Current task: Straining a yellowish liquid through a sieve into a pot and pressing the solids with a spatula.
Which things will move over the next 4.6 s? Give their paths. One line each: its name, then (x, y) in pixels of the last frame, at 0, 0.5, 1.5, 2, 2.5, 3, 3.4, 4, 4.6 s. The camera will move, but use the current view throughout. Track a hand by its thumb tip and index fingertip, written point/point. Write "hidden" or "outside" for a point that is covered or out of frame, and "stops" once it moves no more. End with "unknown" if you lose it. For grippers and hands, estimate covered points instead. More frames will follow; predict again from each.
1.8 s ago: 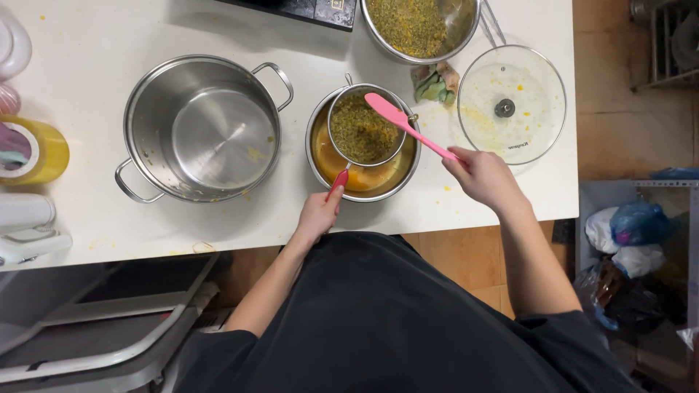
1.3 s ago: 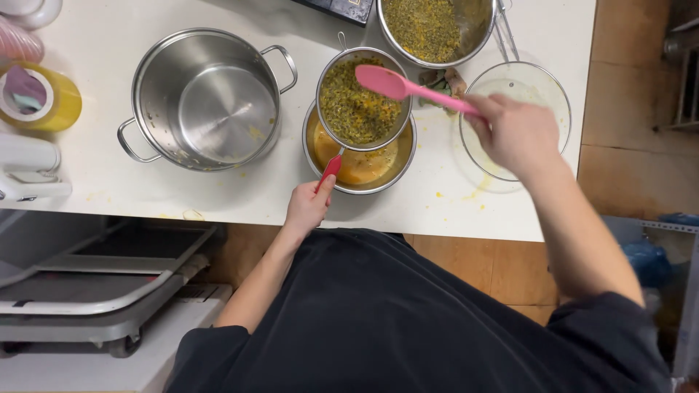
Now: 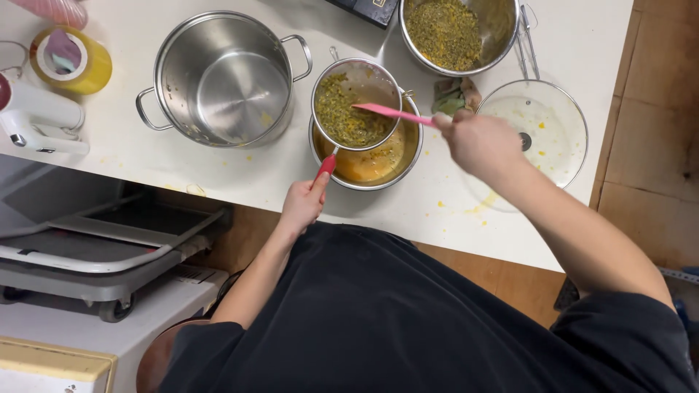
metal sieve with red handle: (356, 105) (355, 101) (321, 127) (331, 138) (333, 139) (336, 136) stops
pink silicone spatula: (402, 115) (404, 81) (423, 135) (411, 172) (418, 162) (410, 159) (413, 163) (430, 153) (444, 136)
left hand: (325, 173)/(321, 201) (325, 170)/(321, 199) (301, 199)/(302, 226) (306, 206)/(303, 233) (305, 206)/(299, 234) stops
right hand: (449, 129)/(436, 120) (456, 112)/(440, 92) (438, 180)/(439, 164) (438, 203)/(436, 190) (441, 195)/(440, 183) (433, 190)/(423, 189) (435, 197)/(421, 191) (467, 185)/(464, 176) (477, 172)/(474, 160)

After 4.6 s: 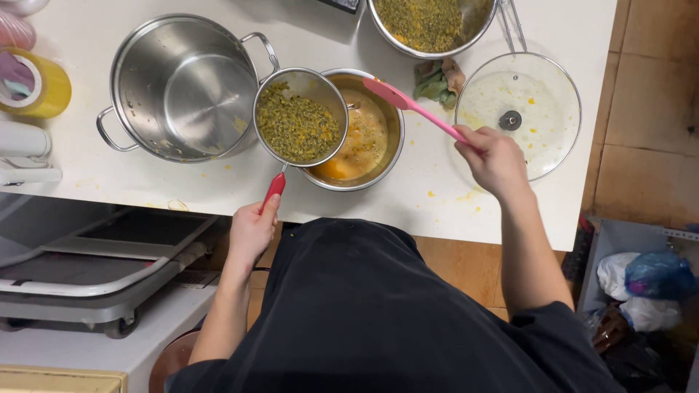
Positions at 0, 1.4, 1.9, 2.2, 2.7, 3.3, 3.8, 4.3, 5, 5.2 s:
metal sieve with red handle: (300, 118) (302, 116) (337, 109) (324, 100) (378, 14) outside outside outside outside outside
pink silicone spatula: (418, 108) (406, 134) (359, 96) (370, 96) (448, 17) (478, 0) outside outside (445, 18) outside
left hand: (276, 196)/(274, 224) (277, 196)/(275, 224) (301, 191)/(291, 218) (289, 180)/(281, 209) (317, 110)/(304, 138) outside outside outside (366, 4)/(347, 16) (359, 5)/(342, 19)
right hand: (457, 145)/(453, 131) (439, 166)/(434, 157) (404, 127)/(394, 111) (422, 118)/(410, 103) (492, 73)/(488, 48) (505, 45)/(500, 26) (494, 31)/(502, 5) (509, 36)/(512, 11) (468, 66)/(469, 43) (488, 54)/(494, 32)

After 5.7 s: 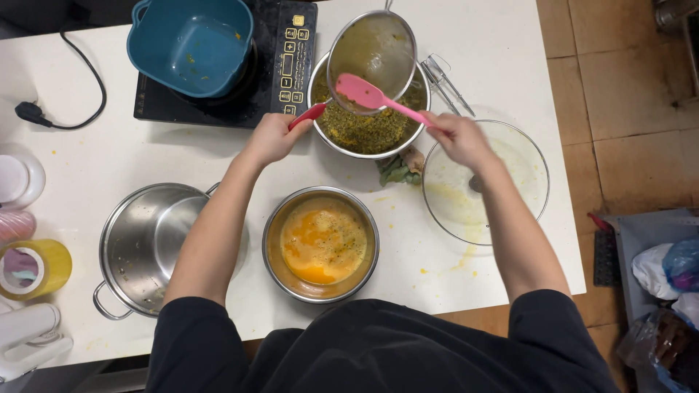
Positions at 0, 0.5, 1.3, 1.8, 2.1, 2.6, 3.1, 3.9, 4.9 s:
metal sieve with red handle: (371, 62) (372, 72) (378, 54) (379, 70) (377, 61) (381, 30) (372, 62) (362, 71) (184, 216)
pink silicone spatula: (391, 104) (406, 49) (409, 65) (404, 117) (410, 91) (384, 126) (414, 104) (399, 122) (389, 190)
left hand: (311, 123)/(294, 139) (317, 125)/(304, 135) (318, 114)/(303, 124) (314, 116)/(297, 122) (314, 113)/(296, 116) (319, 100)/(306, 106) (312, 117)/(295, 121) (304, 122)/(286, 127) (196, 275)/(216, 302)
right hand: (429, 129)/(422, 111) (436, 59)/(440, 63) (451, 95)/(443, 81) (441, 136)/(432, 122) (437, 129)/(434, 113) (421, 144)/(415, 136) (441, 142)/(438, 124) (431, 155)/(424, 143) (401, 227)/(396, 233)

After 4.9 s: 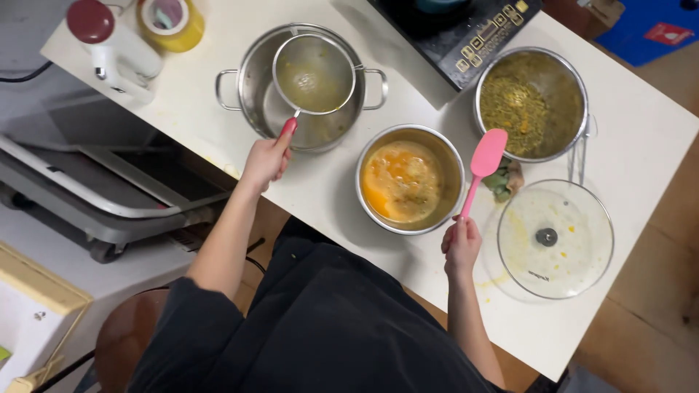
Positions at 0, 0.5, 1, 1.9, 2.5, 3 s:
metal sieve with red handle: (313, 74) (303, 89) stops
pink silicone spatula: (476, 181) (486, 201) (508, 236) (529, 149) stops
stainless steel mixing bowl: (410, 179) (410, 179) (416, 188) (417, 197) (423, 183) (357, 57)
left hand: (291, 126)/(287, 159) (285, 151)/(273, 160) (379, 194)/(373, 164) (380, 174)/(369, 159) (377, 135)/(381, 149) outside/(318, 24)
right hand: (463, 217)/(453, 219) (462, 229)/(453, 233) (464, 242)/(454, 248) (523, 215)/(527, 220) (504, 227)/(475, 214) (448, 96)/(426, 94)

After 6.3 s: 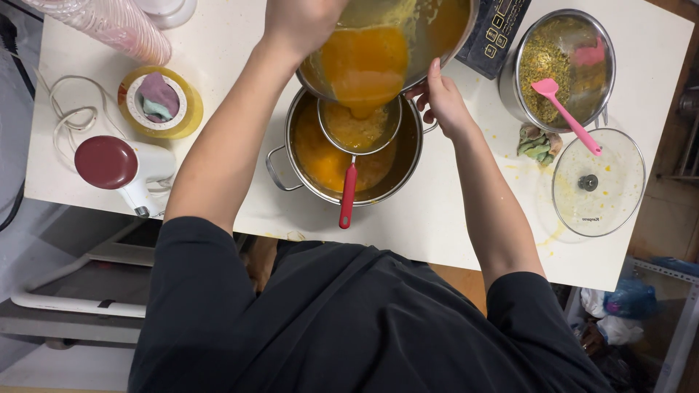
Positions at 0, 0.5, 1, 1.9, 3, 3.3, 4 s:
pink silicone spatula: (564, 112) (564, 112) (564, 112) (564, 112) (564, 112) (564, 112) (574, 102)
stainless steel mixing bowl: (384, 33) (398, 35) (404, 68) (402, 97) (396, 79) (391, 85) (357, 57)
right hand: (437, 58)/(407, 86) (440, 64)/(410, 89) (422, 85)/(414, 85) (437, 83)/(424, 74) (431, 82)/(426, 73) (422, 97)/(416, 87) (578, 112)/(594, 109)

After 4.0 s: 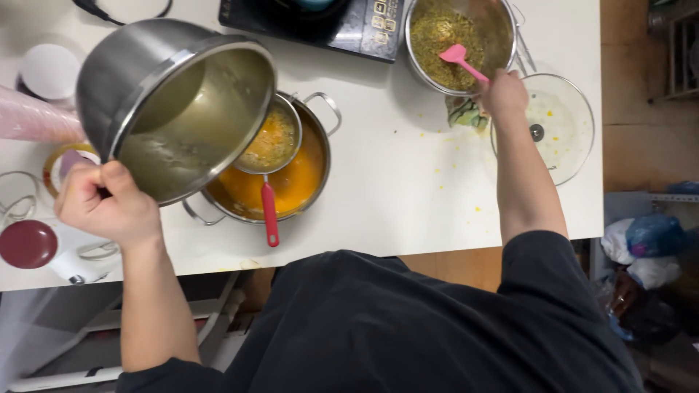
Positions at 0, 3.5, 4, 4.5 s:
pink silicone spatula: (473, 71) (352, 37) (304, 63) (308, 85)
stainless steel mixing bowl: (177, 111) hidden hidden (254, 74)
right hand: (482, 79)/(497, 72) (368, 66)/(358, 57) (356, 85)/(349, 74) (352, 114)/(347, 102)

